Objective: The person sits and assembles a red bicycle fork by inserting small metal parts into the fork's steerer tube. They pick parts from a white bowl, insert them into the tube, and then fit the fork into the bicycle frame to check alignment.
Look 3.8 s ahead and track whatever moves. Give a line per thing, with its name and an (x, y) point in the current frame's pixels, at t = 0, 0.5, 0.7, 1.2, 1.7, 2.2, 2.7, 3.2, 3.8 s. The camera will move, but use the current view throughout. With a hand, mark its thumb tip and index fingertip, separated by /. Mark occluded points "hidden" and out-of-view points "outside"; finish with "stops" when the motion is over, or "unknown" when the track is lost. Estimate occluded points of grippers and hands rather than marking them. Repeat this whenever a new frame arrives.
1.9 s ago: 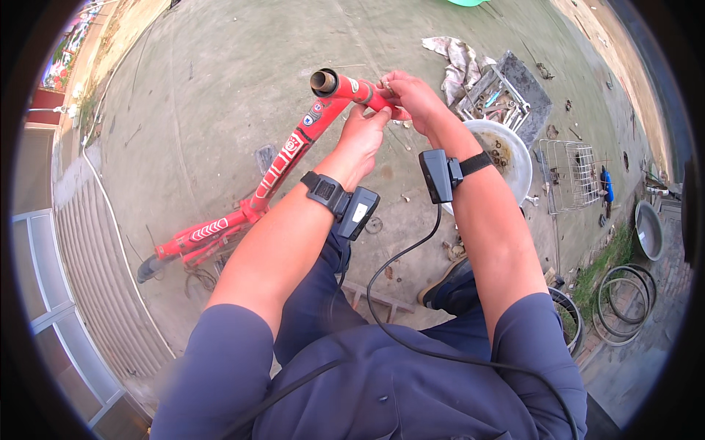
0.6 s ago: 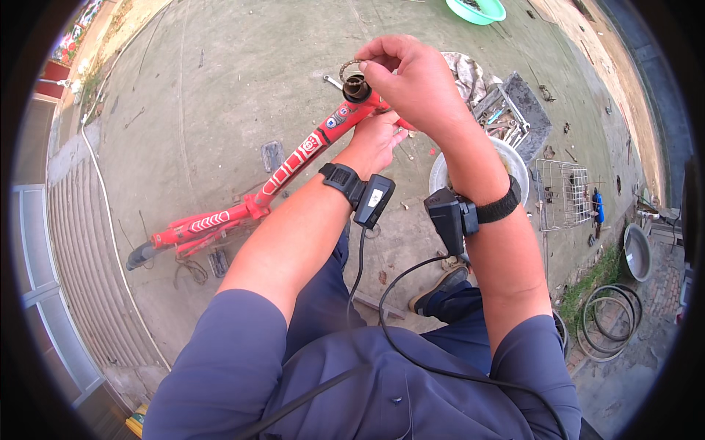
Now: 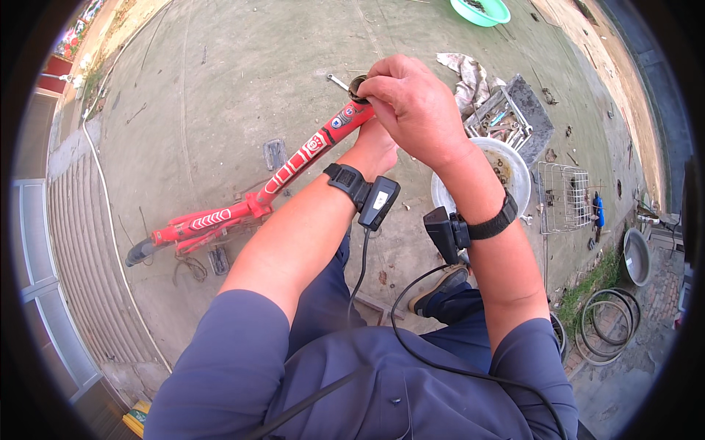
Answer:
left hand: (404, 97)/(403, 99) (401, 97)/(399, 101) (400, 98)/(397, 102) (404, 99)/(398, 100) (414, 95)/(410, 90) (415, 101)/(412, 100) (416, 111)/(414, 101) (415, 111)/(417, 105) (414, 109)/(410, 107)
right hand: (376, 98)/(366, 95) (372, 104)/(373, 78) (371, 102)/(373, 77) (370, 103)/(375, 76) (366, 106)/(362, 82) (369, 104)/(359, 87) (369, 103)/(356, 85) (369, 106)/(356, 85) (363, 101)/(350, 80)

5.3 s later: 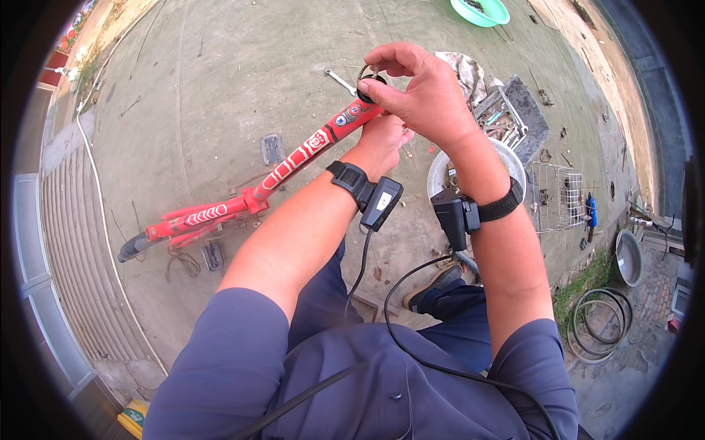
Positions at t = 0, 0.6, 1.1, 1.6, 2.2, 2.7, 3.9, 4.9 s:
thin ball bearing ring: (369, 77) (397, 52) (398, 52) (379, 66) (372, 85) (372, 86) (379, 90) (370, 93)
right hand: (364, 86)/(371, 61) (393, 58)/(401, 40) (396, 55)/(402, 38) (377, 74)/(382, 53) (370, 94)/(372, 70) (369, 97)/(371, 72) (381, 105)/(378, 72) (368, 103)/(361, 78)

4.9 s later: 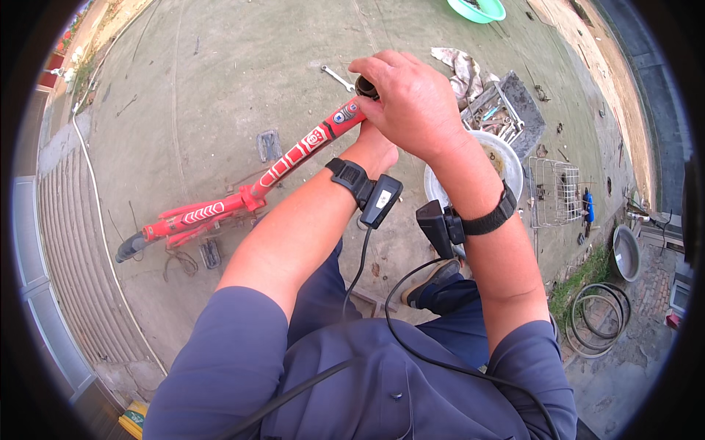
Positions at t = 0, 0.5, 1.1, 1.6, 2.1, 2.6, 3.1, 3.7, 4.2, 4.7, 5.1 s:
red bicycle frame with fork: (314, 137) (315, 138) (310, 133) (325, 102) (328, 90) (323, 85) (320, 86) (318, 97) (319, 108) stops
white plastic bowl of metal parts: (480, 172) (480, 172) (480, 172) (480, 172) (480, 172) (480, 172) (480, 172) (474, 179) (463, 179) (457, 180) (430, 191)
left hand: (406, 87)/(412, 88) (405, 88)/(409, 88) (401, 102)/(400, 97) (388, 95)/(386, 92) (382, 90)/(381, 88) (379, 88)/(377, 85) (375, 86)/(373, 83) (372, 91)/(372, 88) (363, 96)/(364, 94) stops
right hand: (366, 97)/(358, 73) (372, 98)/(373, 74) (465, 102)/(475, 75) (536, 237)/(538, 226) (544, 255)/(548, 245) (544, 255)/(549, 246) (550, 258)/(555, 249) (505, 213)/(519, 209) (491, 206)/(494, 200) (483, 211)/(484, 205) (464, 218)/(464, 210)

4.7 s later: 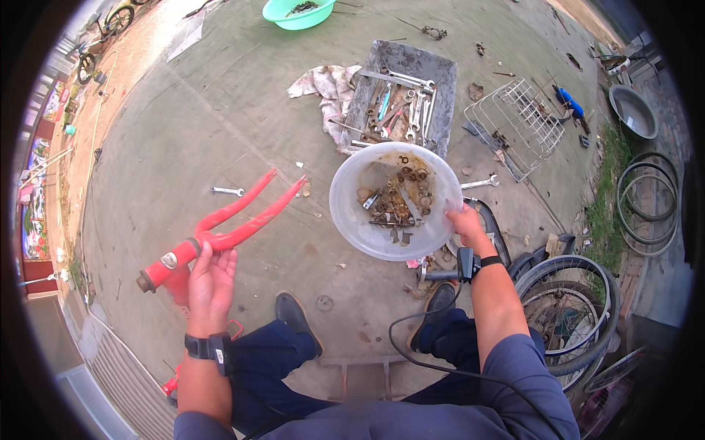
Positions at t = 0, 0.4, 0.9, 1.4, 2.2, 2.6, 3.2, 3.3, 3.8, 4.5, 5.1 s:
red bicycle frame with fork: (176, 282) (175, 281) (168, 276) (161, 273) (156, 277) (154, 275) (145, 275) (145, 274) (145, 279) (156, 278) (184, 269)
white plastic bowl of metal parts: (395, 201) (373, 233) (348, 280) (366, 231) (390, 201) stops
black threaded headset ring: (464, 257) (464, 257) (464, 257) (464, 257) (464, 257) (464, 257) (464, 257) (464, 256) (473, 249) (494, 231) (508, 313)
left hand: (203, 242)/(210, 233) (202, 240)/(209, 231) (197, 238)/(205, 228) (190, 236)/(198, 225) (183, 236)/(191, 226) (182, 236)/(190, 226) (173, 240)/(180, 230) (172, 241)/(180, 231) (170, 246)/(176, 235) (184, 241)/(189, 231) (212, 224)/(216, 217)
right hand: (445, 212)/(445, 203) (427, 235)/(424, 225) (397, 266)/(393, 258) (417, 235)/(414, 226) (437, 207)/(438, 198) (462, 230)/(466, 213) (470, 269)/(469, 260) (466, 264)/(469, 256) (457, 262)/(464, 253) (503, 229)/(481, 218) (530, 297)/(490, 239)

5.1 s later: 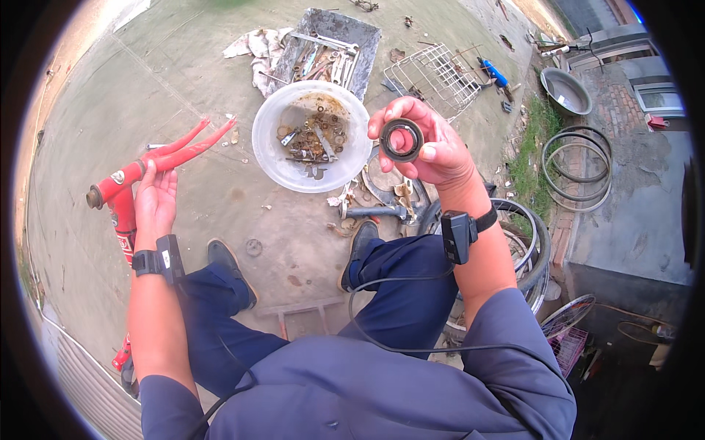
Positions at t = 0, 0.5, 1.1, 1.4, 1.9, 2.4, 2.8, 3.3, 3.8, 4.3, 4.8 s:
red bicycle frame with fork: (123, 209) (128, 222) (129, 225) (130, 226) (129, 231) (131, 234) (135, 236) (143, 229) stops
black threaded headset ring: (401, 140) (346, 178) (339, 196) (331, 194) (292, 231) (278, 233) (243, 241) (126, 222) (112, 228) (109, 222) (96, 206)
left hand: (151, 160)/(154, 156) (155, 156)/(159, 153) (156, 156)/(161, 153) (156, 156)/(161, 153) (157, 154)/(161, 151) (161, 153)/(167, 150) (165, 152)/(170, 148) (174, 149)/(181, 144) (175, 148)/(184, 136) (173, 149)/(179, 140) (172, 150)/(175, 143)
right hand: (427, 151)/(386, 114) (379, 178)/(365, 136) (367, 204)/(371, 163) (357, 207)/(364, 153) (312, 240)/(305, 203) (316, 231)/(299, 190) (277, 239)/(267, 202) (151, 228)/(139, 181) (134, 229)/(120, 185) (118, 219)/(110, 182) (112, 211)/(91, 195)

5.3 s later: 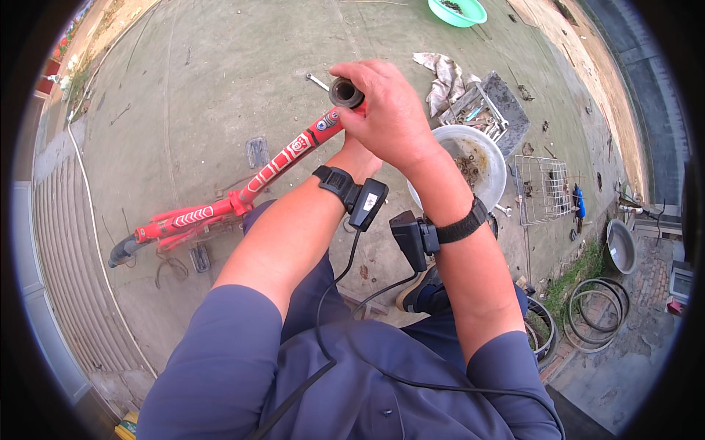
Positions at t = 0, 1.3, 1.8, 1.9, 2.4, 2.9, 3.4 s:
right hand: (351, 106)/(337, 74) (340, 110)/(345, 76) (340, 112)/(347, 76) (341, 111)/(345, 76) (342, 109)/(343, 76) (339, 112)/(347, 76) (339, 114)/(345, 76)

